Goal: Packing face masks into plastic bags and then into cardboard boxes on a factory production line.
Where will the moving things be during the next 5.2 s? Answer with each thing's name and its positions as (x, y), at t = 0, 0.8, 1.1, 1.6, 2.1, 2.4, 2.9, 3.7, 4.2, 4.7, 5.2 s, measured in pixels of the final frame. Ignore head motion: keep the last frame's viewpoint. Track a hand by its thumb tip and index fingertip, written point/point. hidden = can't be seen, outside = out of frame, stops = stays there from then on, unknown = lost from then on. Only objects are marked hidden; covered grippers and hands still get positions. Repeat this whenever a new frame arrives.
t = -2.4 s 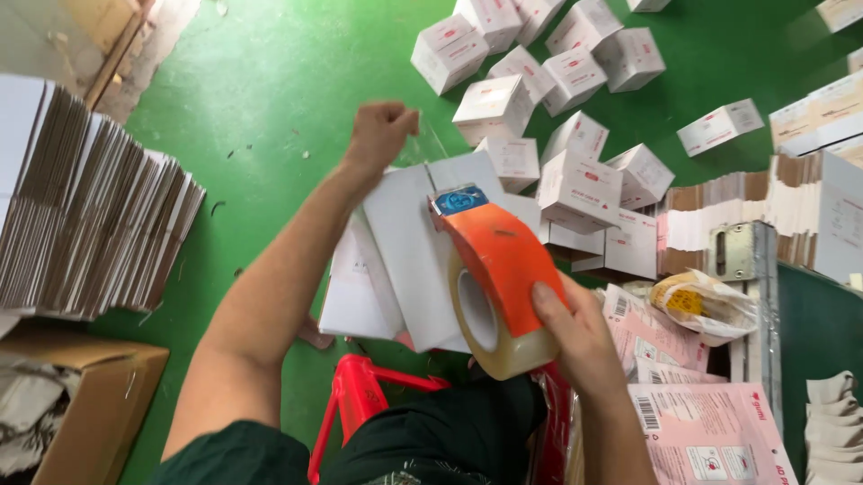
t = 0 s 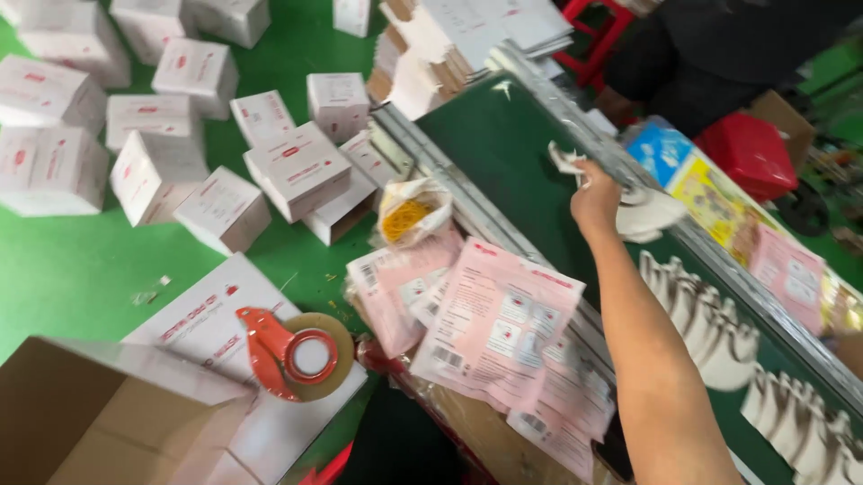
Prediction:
stack of white face masks: (627, 202) outside outside outside outside outside outside outside outside hidden hidden
single white face mask: hidden (656, 386) (656, 386) (581, 357) hidden hidden hidden hidden hidden hidden hidden
right hand: (585, 189)/(575, 168) outside outside (589, 384)/(603, 341) outside outside outside outside outside outside outside

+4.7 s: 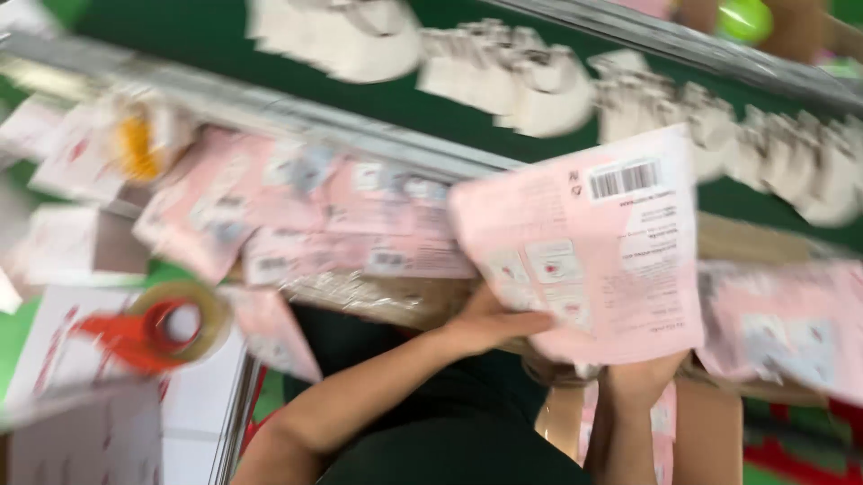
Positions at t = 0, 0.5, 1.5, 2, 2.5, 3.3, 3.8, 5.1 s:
stack of white face masks: (337, 34) (337, 34) outside outside outside (508, 217) (495, 312) (497, 253)
pink plastic mask bag: (587, 249) (569, 249) (449, 323) stops
left hand: (547, 318)/(541, 257) (538, 313)/(542, 281) (167, 1)/outside (184, 14)/outside (122, 10)/outside (465, 329)/(441, 229) (464, 314)/(488, 302) (471, 290)/(482, 260)
right hand: (630, 306)/(666, 275) (550, 321)/(549, 279) unknown

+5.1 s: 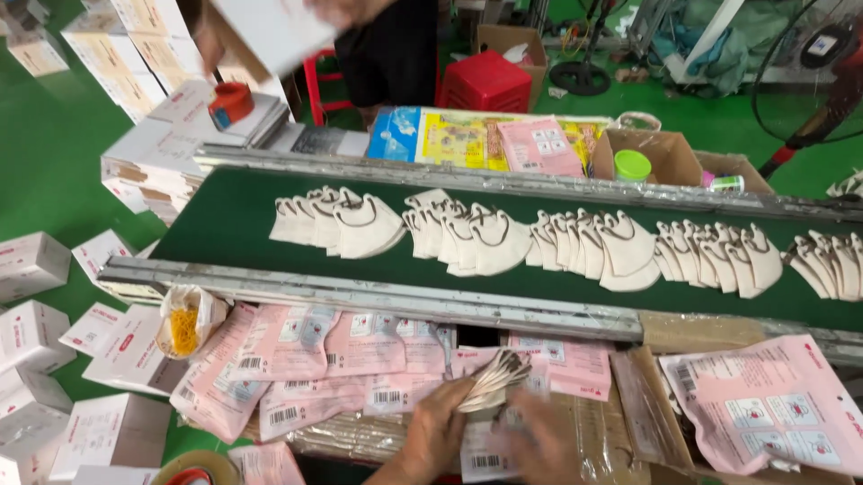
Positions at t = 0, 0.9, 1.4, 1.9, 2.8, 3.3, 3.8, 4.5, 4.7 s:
stack of white face masks: (494, 381) outside (647, 461) (617, 419) hidden hidden hidden hidden hidden
pink plastic mask bag: (564, 364) (558, 378) (548, 378) (573, 374) (546, 359) (522, 408) (526, 428) (466, 394) (460, 401)
left hand: (465, 409)/(467, 375) (556, 440)/(559, 427) (551, 411)/(540, 393) (574, 411)/(571, 401) (572, 448)/(567, 424) (516, 403)/(505, 383) (490, 427)/(491, 432) (390, 323)/(355, 294) (296, 248)/(268, 235)
right hand: (516, 435)/(515, 387) outside unknown

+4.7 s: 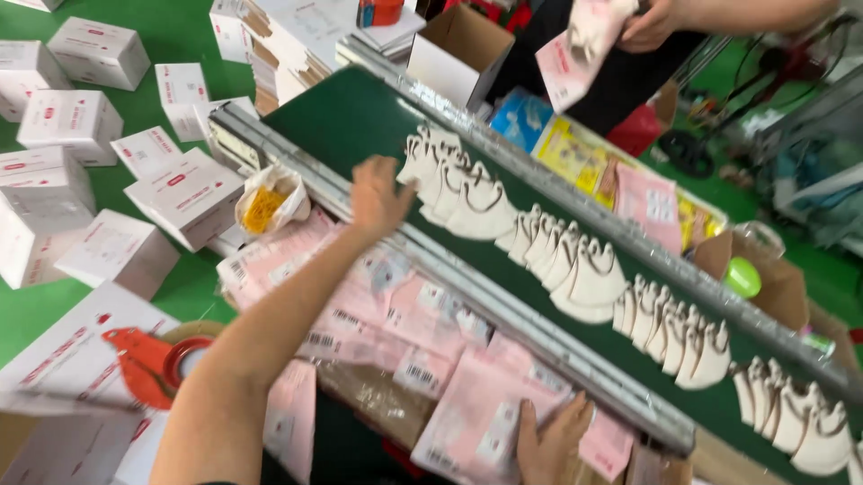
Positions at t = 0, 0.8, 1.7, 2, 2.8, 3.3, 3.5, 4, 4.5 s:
stack of white face masks: (458, 186) (508, 206) (539, 465) (541, 464) (524, 462) outside outside outside outside
pink plastic mask bag: (492, 415) (528, 417) stops
pink plastic mask bag: (604, 445) (604, 445) (604, 445) (604, 445) (604, 445) (604, 445) (618, 478) (606, 474) outside
left hand: (417, 186)/(399, 159) (481, 259)/(493, 214) (503, 439)/(525, 416) (517, 436)/(523, 427) (501, 480)/(527, 447) outside outside/(588, 484) (569, 466)/(574, 453) outside
right hand: (526, 401)/(587, 391) (509, 241)/(509, 224) outside/(538, 470) (551, 477)/(578, 447) (494, 481)/(546, 442) outside outside outside outside

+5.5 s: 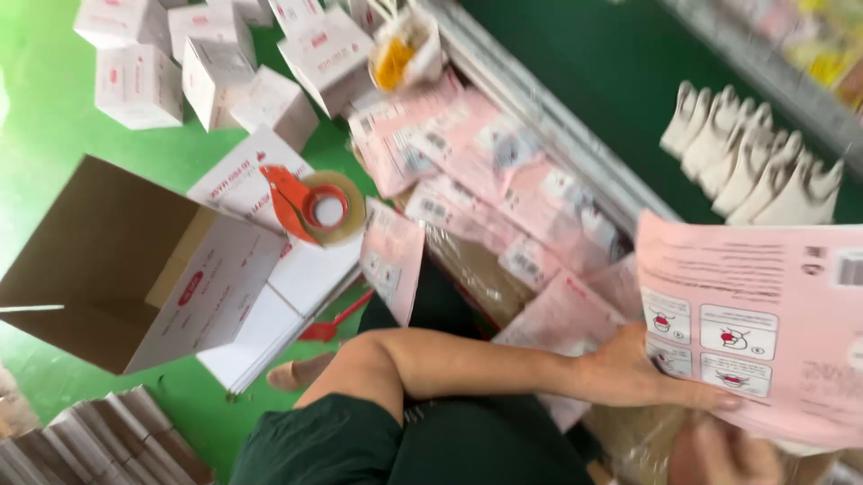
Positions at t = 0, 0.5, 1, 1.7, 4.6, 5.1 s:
pink plastic mask bag: (755, 323) (635, 364) (608, 379) (576, 371) hidden hidden
bunch of pink mask bags: (391, 260) (391, 260) (391, 260) (392, 264) (86, 146) (9, 284)
left hand: (715, 423)/(724, 389) (635, 386)/(673, 369) (554, 337)/(561, 340) (373, 276)/(382, 273) (60, 196)/(24, 142) outside

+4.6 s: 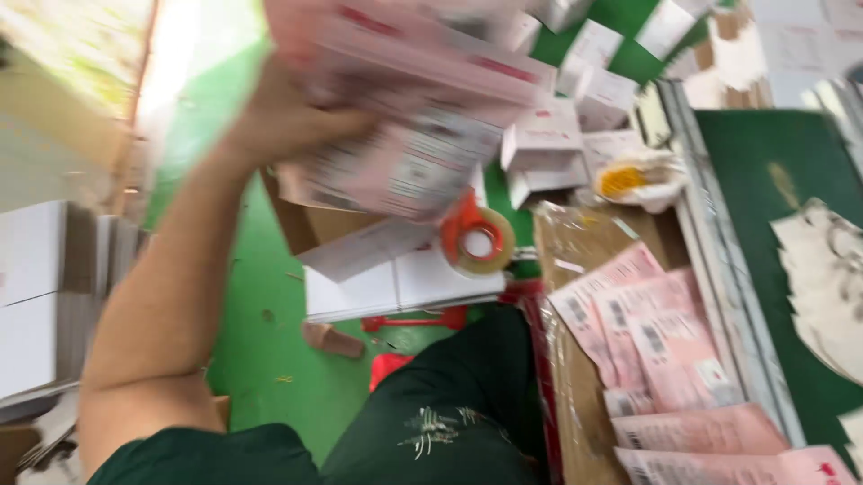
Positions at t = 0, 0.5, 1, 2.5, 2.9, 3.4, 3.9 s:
bunch of pink mask bags: (411, 115) (247, 158) (348, 229) (365, 223) stops
pink plastic mask bag: hidden hidden (724, 436) outside (728, 406) outside (680, 399)
pink plastic mask bag: (600, 303) (600, 303) (600, 303) (600, 303) (600, 291) (584, 310) (529, 431)
left hand: (378, 137)/(382, 90) (195, 151)/(228, 117) (340, 212)/(344, 196) (489, 258)/(505, 232) (681, 334)/(642, 267) (567, 289)/(569, 278) (522, 394)/(545, 384)

